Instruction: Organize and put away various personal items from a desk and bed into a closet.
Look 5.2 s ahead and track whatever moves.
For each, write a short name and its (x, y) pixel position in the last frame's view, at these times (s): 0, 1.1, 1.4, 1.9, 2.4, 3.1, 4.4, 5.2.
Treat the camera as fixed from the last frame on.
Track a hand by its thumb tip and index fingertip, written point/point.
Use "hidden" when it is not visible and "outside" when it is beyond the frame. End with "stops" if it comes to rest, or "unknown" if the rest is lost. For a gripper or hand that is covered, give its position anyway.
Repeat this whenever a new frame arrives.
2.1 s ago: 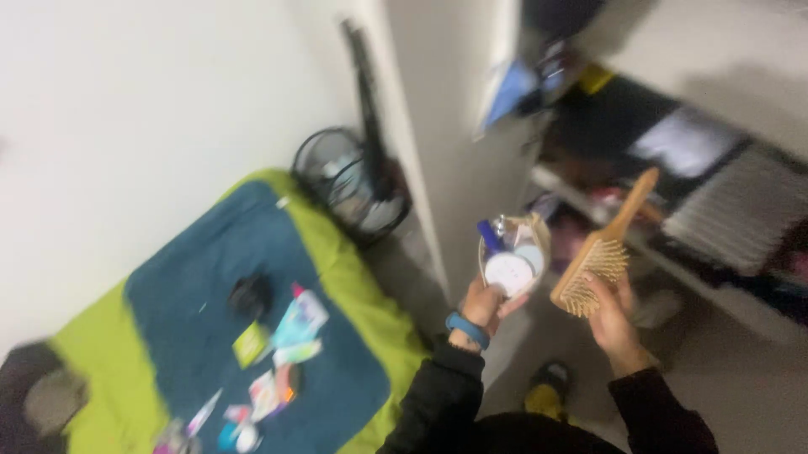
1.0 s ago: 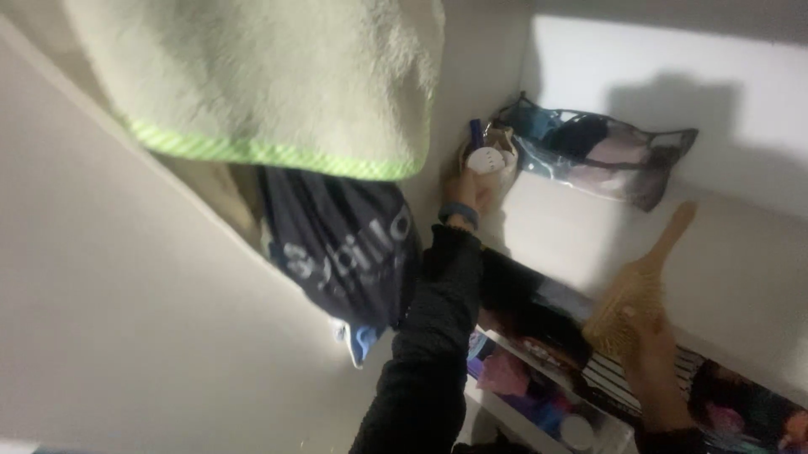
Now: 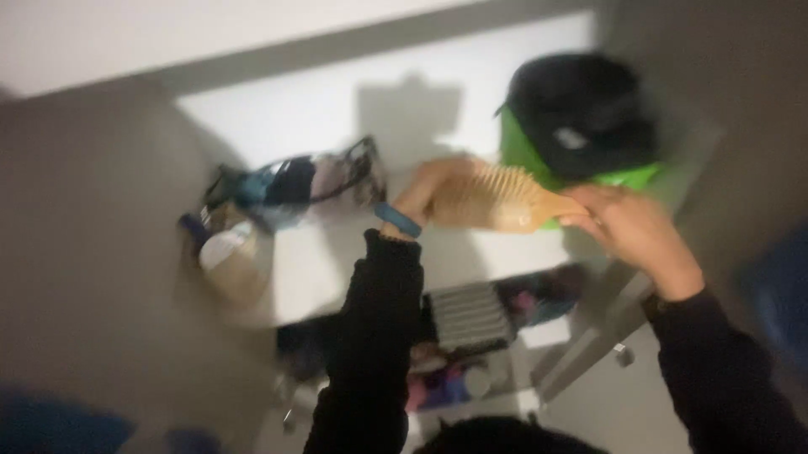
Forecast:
wooden hairbrush: (502, 201) (634, 59) (623, 57) (619, 50) hidden hidden hidden hidden
left hand: (460, 161)/(475, 160) (599, 132)/(551, 124) (591, 134)/(551, 128) (590, 134)/(522, 99) (405, 265)/(395, 251) outside unknown
right hand: (562, 223)/(566, 192) (643, 117)/(660, 105) (627, 105)/(641, 107) (629, 83)/(641, 61) (434, 246)/(422, 233) outside unknown

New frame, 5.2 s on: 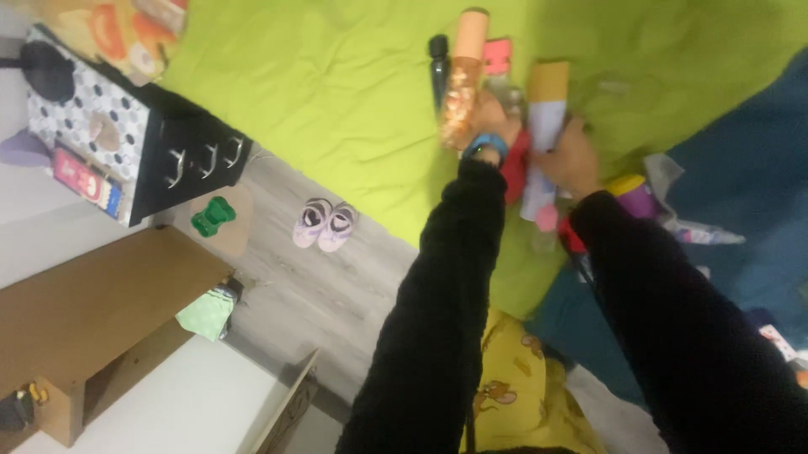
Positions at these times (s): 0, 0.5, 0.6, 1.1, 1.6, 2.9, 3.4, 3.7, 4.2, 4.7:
spray can with yellow cap: (544, 136) (706, 186) (731, 215) outside outside outside outside outside stops
orange body mist bottle: (463, 78) (450, 72) (457, 72) (772, 315) outside outside outside outside outside outside
clear perfume bottle with coral cap: (497, 76) (482, 96) (480, 103) (656, 357) outside outside outside outside outside outside
left hand: (516, 106)/(489, 86) (495, 105)/(465, 107) (485, 117)/(452, 108) (649, 306)/(662, 292) outside outside outside outside outside outside
right hand: (532, 151)/(566, 116) (641, 199)/(661, 173) (663, 218)/(682, 193) outside outside outside outside outside outside outside

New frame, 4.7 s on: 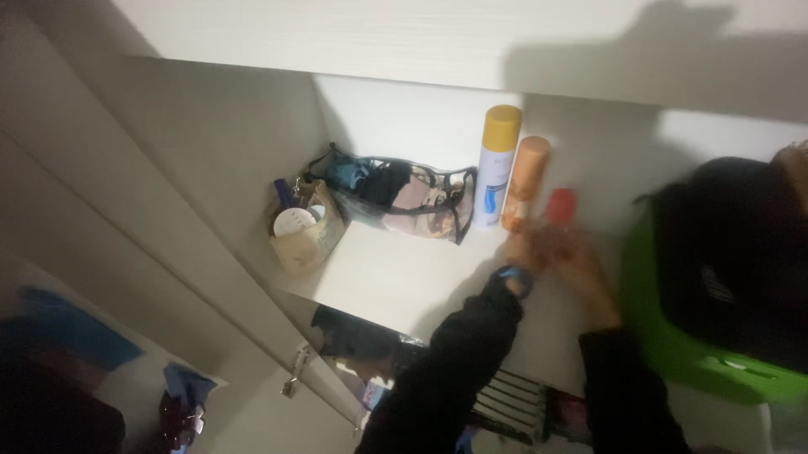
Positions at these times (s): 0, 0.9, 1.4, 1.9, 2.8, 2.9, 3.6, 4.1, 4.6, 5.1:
clear perfume bottle with coral cap: (558, 219) (525, 193) stops
left hand: (539, 249)/(530, 241) (502, 258)/(504, 251) outside outside outside outside outside outside outside outside
right hand: (540, 233)/(544, 232) (525, 240)/(534, 236) outside outside outside outside outside outside outside outside

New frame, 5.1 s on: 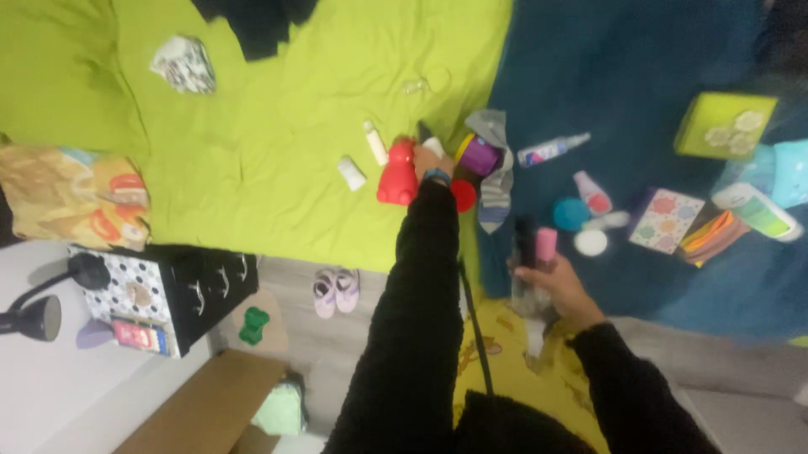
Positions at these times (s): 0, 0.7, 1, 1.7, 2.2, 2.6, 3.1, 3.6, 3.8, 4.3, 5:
slim black perfume bottle: (524, 252) (528, 248) (672, 328) outside outside hidden hidden hidden hidden hidden hidden
slim clear bottle with pink cap: (544, 259) (548, 247) (680, 314) outside outside hidden hidden outside hidden hidden hidden
white spray bottle with black cap: (431, 144) (367, 154) (522, 277) outside outside hidden hidden hidden hidden hidden hidden
slim cream bottle: (375, 143) (350, 138) (535, 243) outside outside hidden hidden hidden hidden hidden hidden
left hand: (445, 148)/(426, 148) (373, 139)/(351, 126) (519, 252)/(521, 231) outside outside unknown
right hand: (519, 272)/(516, 257) (526, 258)/(522, 243) (630, 309)/(625, 281) outside outside unknown

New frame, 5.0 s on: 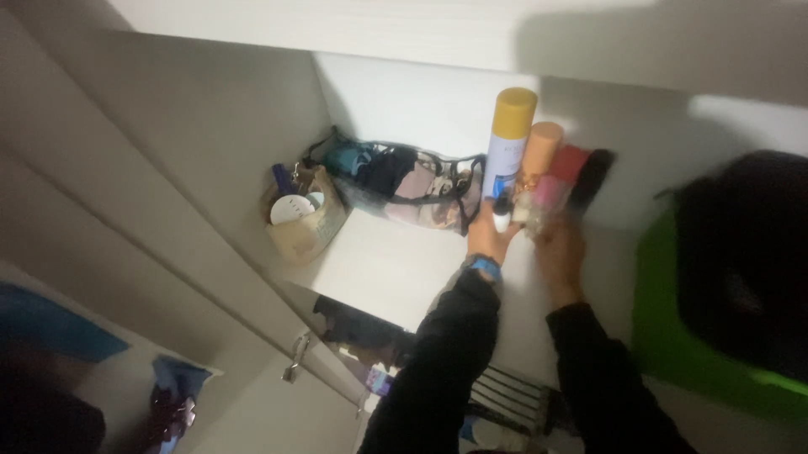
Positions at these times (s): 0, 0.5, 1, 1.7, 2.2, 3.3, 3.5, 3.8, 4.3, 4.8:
left hand: (520, 223)/(494, 203) (507, 231)/(492, 221) (467, 264)/(461, 251) outside outside outside outside outside outside outside
right hand: (540, 237)/(555, 231) (530, 237)/(547, 230) (476, 266)/(483, 249) outside outside outside outside outside outside outside

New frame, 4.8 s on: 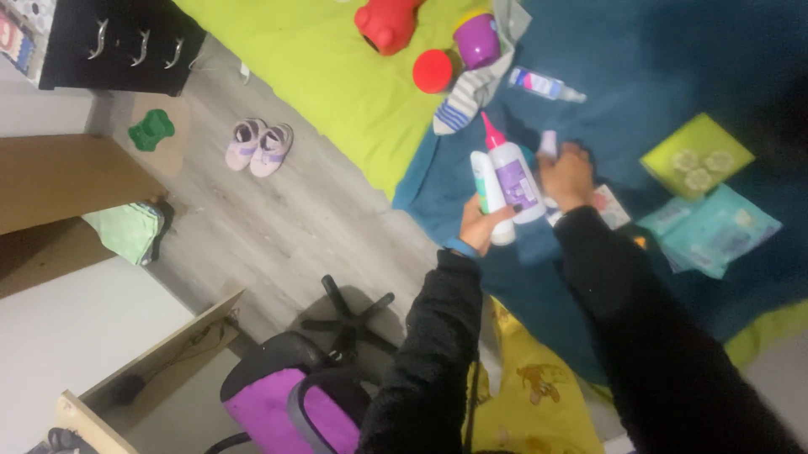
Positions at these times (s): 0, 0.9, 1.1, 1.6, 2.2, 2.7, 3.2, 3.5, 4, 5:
white bottle with green label: (490, 195) (441, 214) (444, 221) (441, 245) (493, 361) outside outside outside outside outside
purple-label bottle with pink nozzle: (514, 177) (464, 197) (468, 202) (466, 224) (539, 329) outside outside outside outside outside
small pink bottle: (548, 151) (579, 135) (573, 160) (598, 248) (646, 418) outside outside outside outside outside
clear spray bottle with blue label: (545, 86) (567, 111) (550, 168) (571, 257) (612, 430) outside outside outside outside outside
small clear bottle with white cap: (535, 186) (535, 186) (535, 186) (523, 180) (602, 336) outside outside outside hidden hidden
left hand: (512, 210)/(509, 189) (465, 225)/(462, 206) (469, 231)/(466, 212) (467, 254)/(463, 234) (516, 377)/(532, 338) outside outside outside outside outside
right hand: (542, 155)/(565, 144) (583, 88)/(585, 91) (541, 156)/(561, 160) (511, 192)/(542, 161) (598, 387)/(652, 337) outside outside outside outside outside

